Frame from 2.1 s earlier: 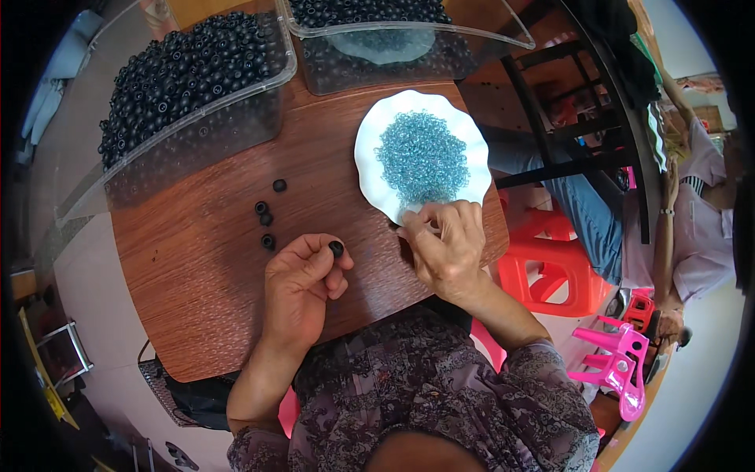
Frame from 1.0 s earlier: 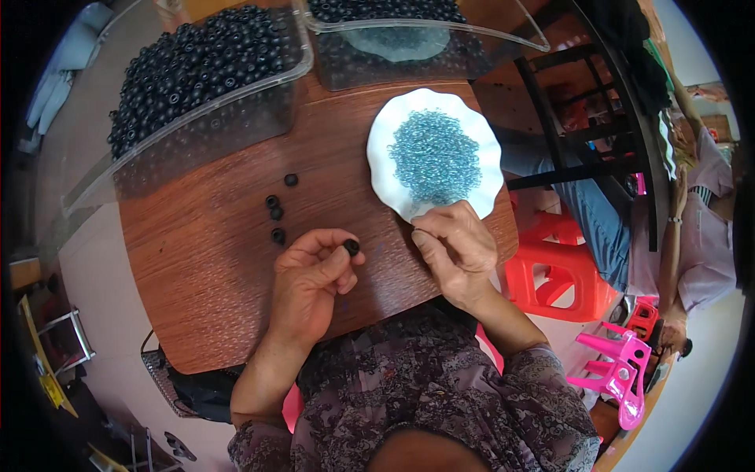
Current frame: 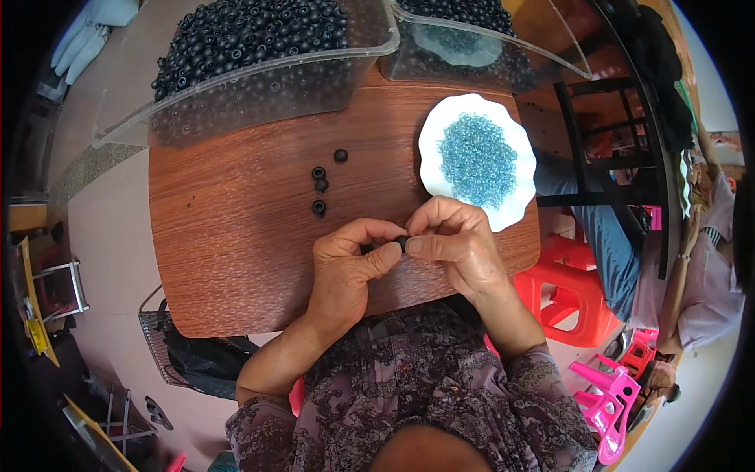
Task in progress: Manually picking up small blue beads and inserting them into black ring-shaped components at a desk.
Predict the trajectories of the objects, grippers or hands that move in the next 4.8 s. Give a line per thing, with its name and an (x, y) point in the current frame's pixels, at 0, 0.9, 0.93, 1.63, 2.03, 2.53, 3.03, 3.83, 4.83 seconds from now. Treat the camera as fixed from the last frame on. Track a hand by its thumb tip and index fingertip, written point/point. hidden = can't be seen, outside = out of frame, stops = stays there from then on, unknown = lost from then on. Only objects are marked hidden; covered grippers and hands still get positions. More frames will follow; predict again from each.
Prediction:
black ring-shaped component: (401, 243) (379, 216) (379, 216) (391, 232) (391, 233) (390, 233) (388, 230) (392, 237) (377, 246)
left hand: (401, 246)/(400, 232) (367, 213)/(387, 208) (366, 214)/(385, 207) (382, 238)/(387, 222) (386, 238)/(387, 219) (386, 237)/(386, 220) (382, 234)/(384, 222) (377, 233)/(384, 232) (380, 246)/(377, 234)
right hand: (414, 244)/(415, 231) (392, 253)/(384, 239) (395, 252)/(388, 237) (410, 235)/(411, 217) (407, 238)/(406, 221) (405, 234)/(402, 220) (396, 246)/(400, 216) (393, 246)/(402, 218) (392, 259)/(393, 226)

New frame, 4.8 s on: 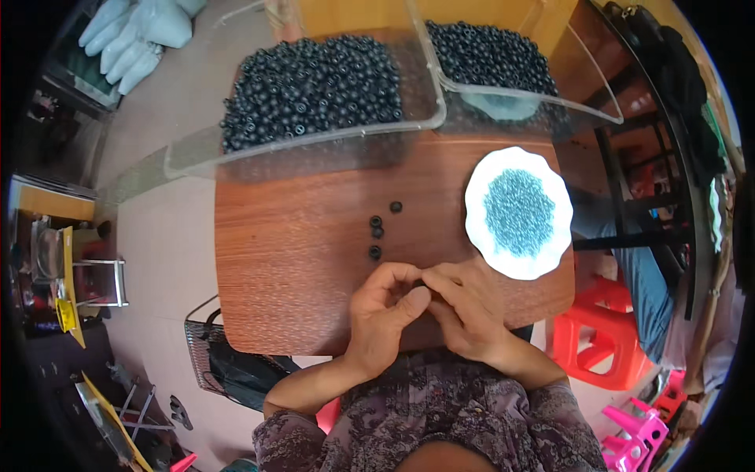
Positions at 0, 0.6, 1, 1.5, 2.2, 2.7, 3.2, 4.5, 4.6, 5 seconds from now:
black ring-shaped component: (396, 206) (396, 206) (415, 226) (440, 254) (446, 269) hidden hidden hidden hidden (411, 271)
left hand: (422, 286)/(420, 276) (311, 118)/(320, 82) (391, 206)/(390, 208) (439, 255)/(438, 249) (442, 264)/(445, 260) (472, 249)/(471, 246) (431, 252)/(433, 261) (387, 257)/(400, 264) (392, 257)/(407, 264) (397, 266)/(412, 255)
right hand: (432, 297)/(434, 270) (441, 267)/(440, 248) (463, 291)/(460, 272) (508, 258)/(501, 242) (502, 248)/(508, 242) (483, 259)/(488, 249) (439, 271)/(448, 258) (411, 275)/(412, 260) (415, 273)/(417, 260) (432, 270)/(434, 258)

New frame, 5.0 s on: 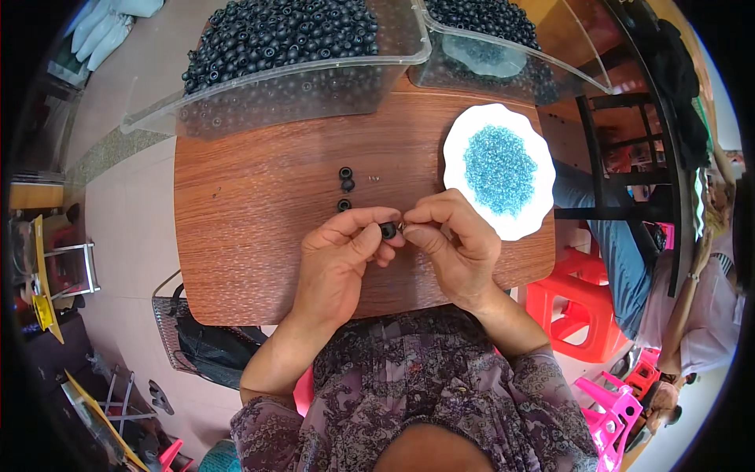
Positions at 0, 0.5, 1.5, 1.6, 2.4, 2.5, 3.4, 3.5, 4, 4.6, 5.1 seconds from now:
black ring-shaped component: (388, 230) (393, 233) (397, 230) (396, 231) (427, 283) (422, 282) (431, 254) stops
left hand: (373, 224)/(389, 213) (382, 231)/(390, 220) (392, 229)/(398, 216) (390, 231)/(395, 218) (424, 284)/(435, 270) (419, 283)/(430, 270) (425, 251)/(432, 244) (425, 255)/(434, 249) stops
right hand: (411, 229)/(414, 215) (405, 235)/(408, 222) (390, 115)/(393, 103) (389, 114)/(393, 108) (382, 148)/(384, 141) (387, 161)/(387, 152) (501, 25)/(493, 17) (493, 29)/(481, 20) (474, 36)/(466, 37) (455, 41)/(451, 35) (467, 26)/(459, 28)

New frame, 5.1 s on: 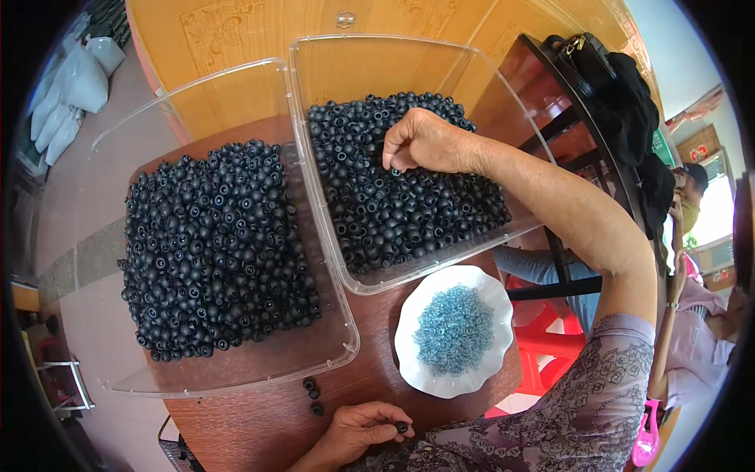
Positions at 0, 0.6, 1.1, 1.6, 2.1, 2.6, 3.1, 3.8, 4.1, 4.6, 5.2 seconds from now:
black ring-shaped component: (394, 171) (380, 137) hidden hidden hidden hidden (394, 111) hidden hidden hidden hidden
right hand: (399, 161)/(390, 166) (382, 129)/(375, 134) (419, 137)/(408, 141) (429, 178)/(423, 174) (371, 172)/(389, 175) (366, 175)/(373, 170) (379, 97)/(384, 104) (395, 147)/(373, 155) (409, 185)/(394, 187) (396, 161)/(387, 167) (427, 183)/(409, 180)

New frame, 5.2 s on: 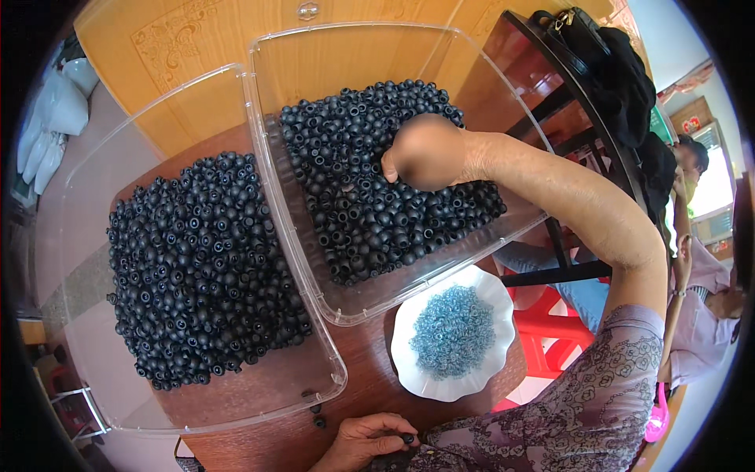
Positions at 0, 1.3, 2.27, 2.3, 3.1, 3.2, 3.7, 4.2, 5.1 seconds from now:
black ring-shaped component: hidden hidden (348, 169) (351, 167) hidden hidden hidden hidden (334, 122)
right hand: (414, 179)/(395, 177) (354, 163)/(329, 162) (337, 160)/(340, 169) (332, 161)/(340, 172) (372, 190)/(361, 186) (372, 203)/(358, 194) (375, 199)/(361, 190) (378, 204)/(365, 191) (348, 148)/(355, 132)

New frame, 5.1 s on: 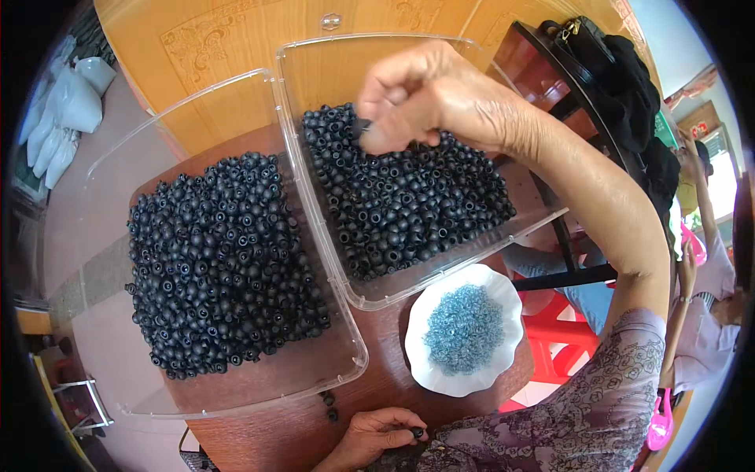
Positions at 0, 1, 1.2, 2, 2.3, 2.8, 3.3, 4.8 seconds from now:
black ring-shaped component: (416, 432) (416, 433) (416, 433) (416, 433) (416, 433) (415, 430) (413, 432) (415, 412)
black ring-shaped component: (361, 126) hidden hidden hidden hidden (397, 180) hidden (510, 309)
left hand: (415, 433)/(422, 423) (414, 434)/(421, 425) (414, 436)/(421, 425) (415, 436)/(421, 425) (414, 435)/(421, 423) (413, 432)/(419, 422) (411, 433)/(418, 423) (409, 418)/(415, 404)
right hand: (373, 150)/(379, 135) (420, 182)/(411, 185) (425, 184)/(420, 185) (394, 193)/(387, 188) (400, 191)/(386, 188) (405, 178)/(400, 176) (467, 144)/(454, 145) (514, 311)/(509, 300)

